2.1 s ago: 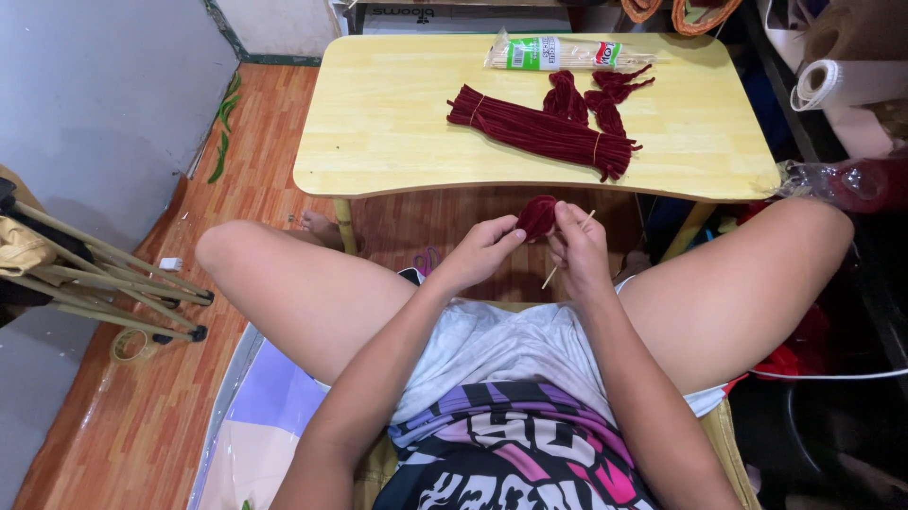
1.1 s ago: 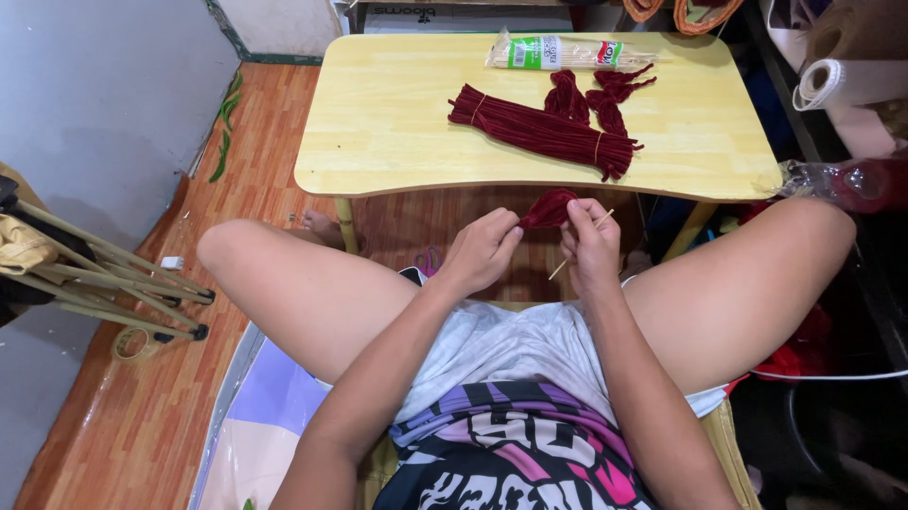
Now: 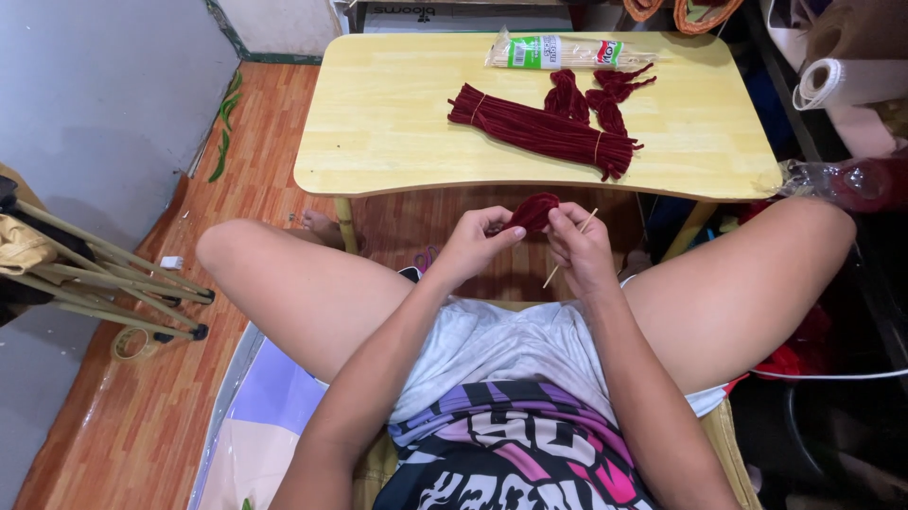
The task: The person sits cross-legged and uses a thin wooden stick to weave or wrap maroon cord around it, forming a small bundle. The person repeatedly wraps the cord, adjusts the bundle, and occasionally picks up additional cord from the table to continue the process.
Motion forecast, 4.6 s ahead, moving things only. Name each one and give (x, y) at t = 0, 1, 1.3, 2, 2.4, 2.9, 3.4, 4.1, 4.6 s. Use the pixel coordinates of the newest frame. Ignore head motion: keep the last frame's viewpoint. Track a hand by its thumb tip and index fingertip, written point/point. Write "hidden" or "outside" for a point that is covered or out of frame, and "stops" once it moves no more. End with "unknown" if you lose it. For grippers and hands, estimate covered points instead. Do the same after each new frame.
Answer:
maroon pipe-cleaner petal: (532, 214) (526, 219) (515, 213) (493, 206) (498, 208) (499, 213) (500, 211) (501, 211) (515, 226)
thin wooden stick: (570, 248) (561, 253) (552, 255) (544, 240) (535, 251) (530, 255) (538, 249) (566, 237) (561, 240)
left hand: (524, 231)/(525, 227) (521, 246)/(523, 249) (504, 209)/(502, 203) (499, 200)/(501, 200) (512, 212)/(511, 212) (516, 221)/(514, 217) (515, 218)/(514, 213) (512, 214)/(521, 205) (519, 229)/(522, 221)
right hand: (552, 212)/(546, 218) (537, 215)/(534, 230) (525, 224)/(522, 236) (516, 232)/(514, 232) (510, 240)/(517, 235) (511, 245)/(518, 243) (510, 244)/(515, 247) (537, 223)/(530, 220) (527, 225)/(524, 223)

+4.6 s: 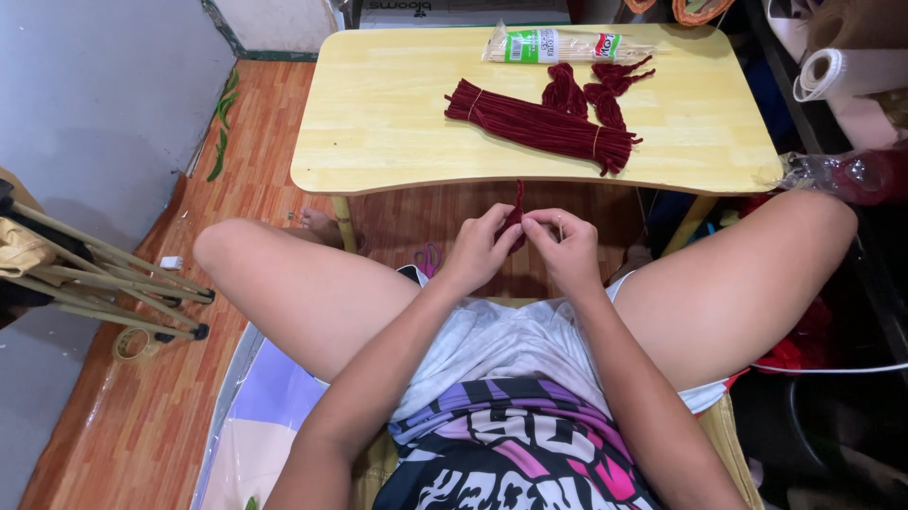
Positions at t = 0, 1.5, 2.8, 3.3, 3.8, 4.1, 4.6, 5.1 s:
maroon pipe-cleaner petal: (512, 222) (502, 242) (507, 246) (502, 267) (500, 236) (507, 226) (509, 238) (512, 229)
thin wooden stick: (559, 237) (549, 258) (552, 261) (561, 235) (565, 231) (558, 237) (570, 248) (570, 250)
left hand: (517, 226)/(519, 217) (507, 249)/(511, 262) (515, 254)/(524, 264) (503, 277)/(502, 288) (509, 236)/(513, 248) (501, 233)/(506, 242) (509, 244)/(509, 261) (508, 235)/(512, 249)
right hand: (524, 222)/(522, 220) (535, 241)/(538, 244) (536, 248)/(549, 249) (543, 233)/(544, 237) (533, 216)/(526, 214) (526, 230)/(524, 230) (539, 215)/(538, 223) (548, 210)/(544, 218)

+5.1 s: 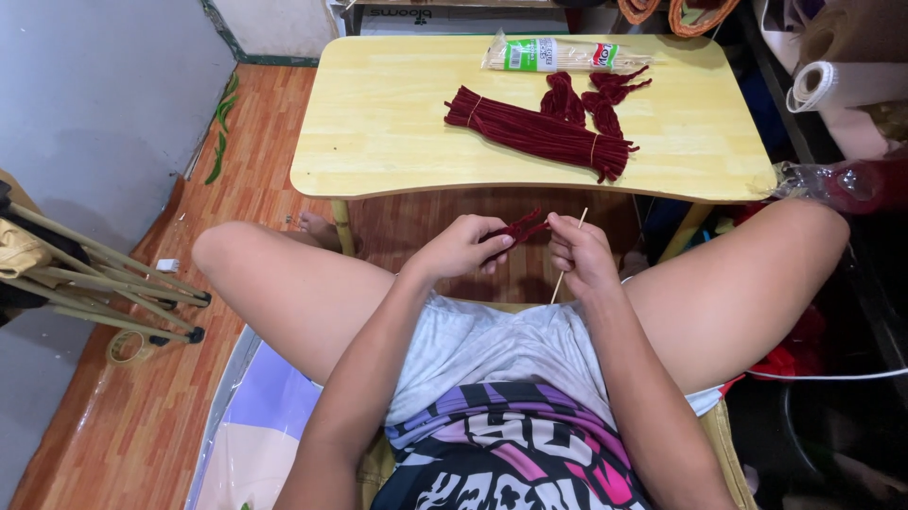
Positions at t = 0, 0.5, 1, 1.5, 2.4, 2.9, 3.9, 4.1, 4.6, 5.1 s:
maroon pipe-cleaner petal: (512, 234) (510, 239) (502, 252) (517, 229) (504, 211) (513, 224) (508, 236) (494, 253) (504, 251) (497, 227)
thin wooden stick: (569, 255) (570, 256) (531, 250) (554, 236) (535, 247) (552, 238) (542, 244) (552, 248) (548, 259) (549, 269)
left hand: (509, 239)/(512, 253) (508, 249)/(505, 264) (499, 260)/(497, 263) (511, 236)/(519, 247) (502, 222)/(493, 232) (495, 243)/(499, 234) (504, 245)/(501, 265) (509, 253)/(506, 267) (512, 227)/(520, 262) (505, 215)/(494, 203)
right hand: (548, 215)/(544, 223) (545, 218)/(542, 227) (509, 248)/(509, 248) (523, 231)/(520, 231) (506, 256)/(503, 255) (519, 223)/(518, 229) (516, 242)/(512, 238) (507, 247)/(507, 234) (516, 240)/(516, 232) (566, 202)/(524, 215)

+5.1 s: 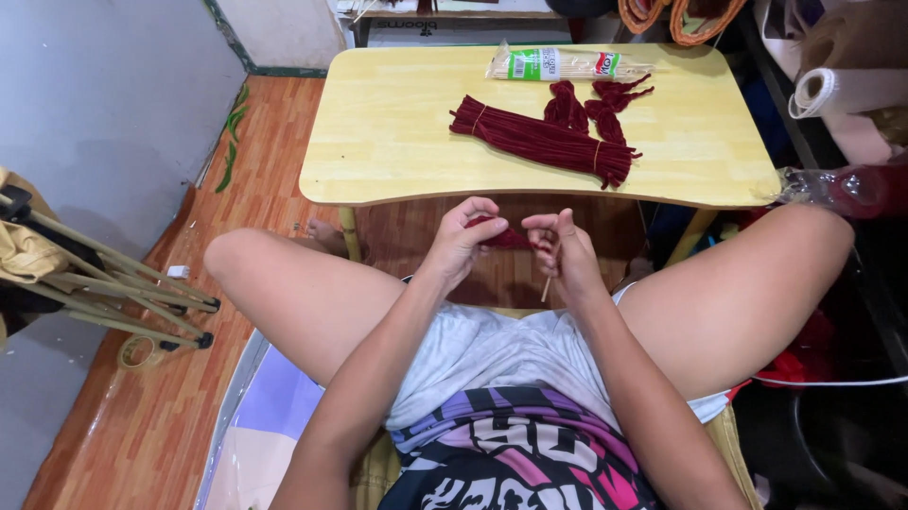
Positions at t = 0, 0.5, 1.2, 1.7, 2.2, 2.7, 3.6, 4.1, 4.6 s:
maroon pipe-cleaner petal: (499, 234) (501, 221) (496, 234) (499, 219) (493, 227) (485, 216) (581, 108) stops
thin wooden stick: (550, 275) (536, 264) (525, 264) (530, 249) (527, 258) (540, 250) (588, 136) (586, 147) (589, 178)
left hand: (507, 222)/(496, 210) (501, 210)/(508, 204) (495, 212)/(500, 223) (473, 194)/(490, 205) (491, 207)/(496, 205) (456, 186)/(477, 192) (534, 169)/(536, 160) (525, 184)/(548, 155) (530, 201)/(540, 162)
right hand: (567, 208)/(526, 222) (503, 240)/(500, 253) (491, 254)/(503, 283) (507, 239)/(515, 271) (499, 250)/(514, 274) (515, 244)/(507, 244) (583, 134)/(587, 122) (576, 150)/(580, 137) (564, 164)/(569, 165)

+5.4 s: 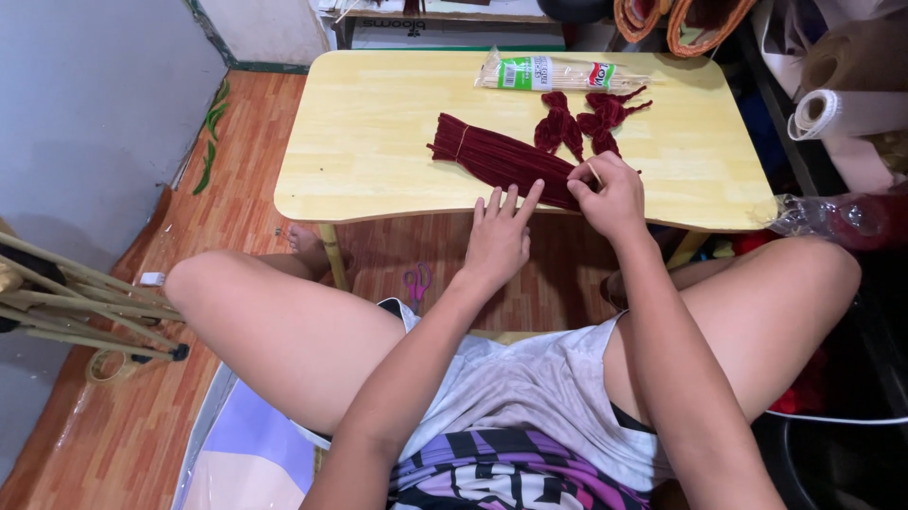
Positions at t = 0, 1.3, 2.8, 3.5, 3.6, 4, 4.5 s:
thin wooden stick: (596, 176) (582, 172) (567, 257) (563, 259) (563, 260) (553, 259) (544, 276)
bundle of maroon pipe cleaners: (522, 166) (527, 167) (533, 184) stops
long maroon pipe-cleaner strands: hidden (558, 161) (493, 303) (489, 318) (491, 320) (500, 324) (472, 327)
left hand: (524, 233)/(541, 183) (548, 216)/(557, 170) (518, 258)/(527, 275) (519, 263)/(521, 280) (518, 263)/(524, 277) (509, 258)/(524, 258) (485, 236)/(498, 248)
right hand: (571, 184)/(571, 178) (579, 166)/(573, 164) (533, 240)/(536, 232) (522, 249)/(522, 237) (522, 249)/(522, 241) (515, 249)/(514, 242) (497, 257)/(495, 232)

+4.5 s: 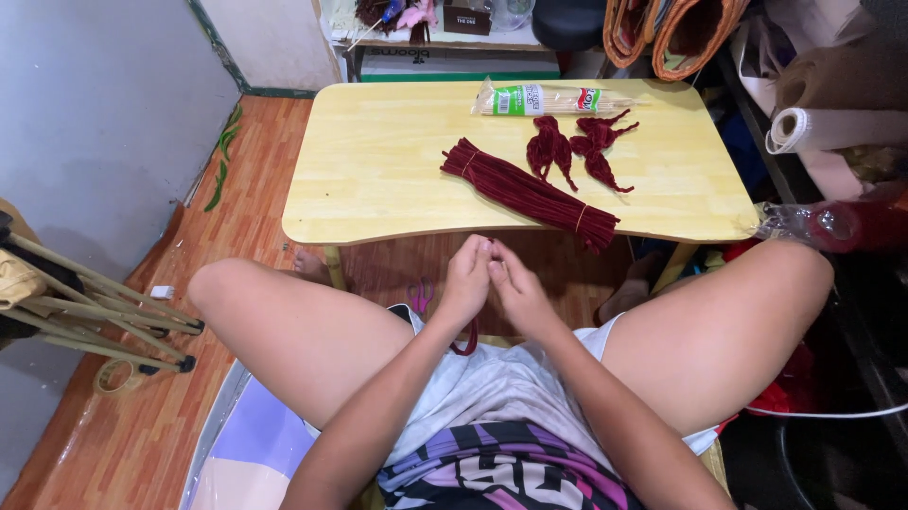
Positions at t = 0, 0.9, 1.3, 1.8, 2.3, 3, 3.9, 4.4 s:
thin wooden stick: (539, 278) (525, 306) (530, 293) (535, 276) (541, 261) stops
long maroon pipe-cleaner strands: (472, 329) (429, 261) (420, 262) (482, 290) (495, 279) (501, 273) (495, 293) (494, 297)
left hand: (484, 243)/(497, 254) (330, 213)/(339, 211) (301, 222)/(311, 220) (468, 220)/(480, 232) (506, 246)/(514, 255) (502, 248)/(512, 255) (505, 256)/(513, 268) (506, 256)/(513, 274)
right hand: (495, 262)/(494, 240) (485, 287)/(485, 302) (487, 278)/(494, 294) (517, 255)/(511, 267) (517, 249)/(511, 261) (516, 256)/(516, 252) (516, 263)/(516, 263) (518, 263)/(517, 262)

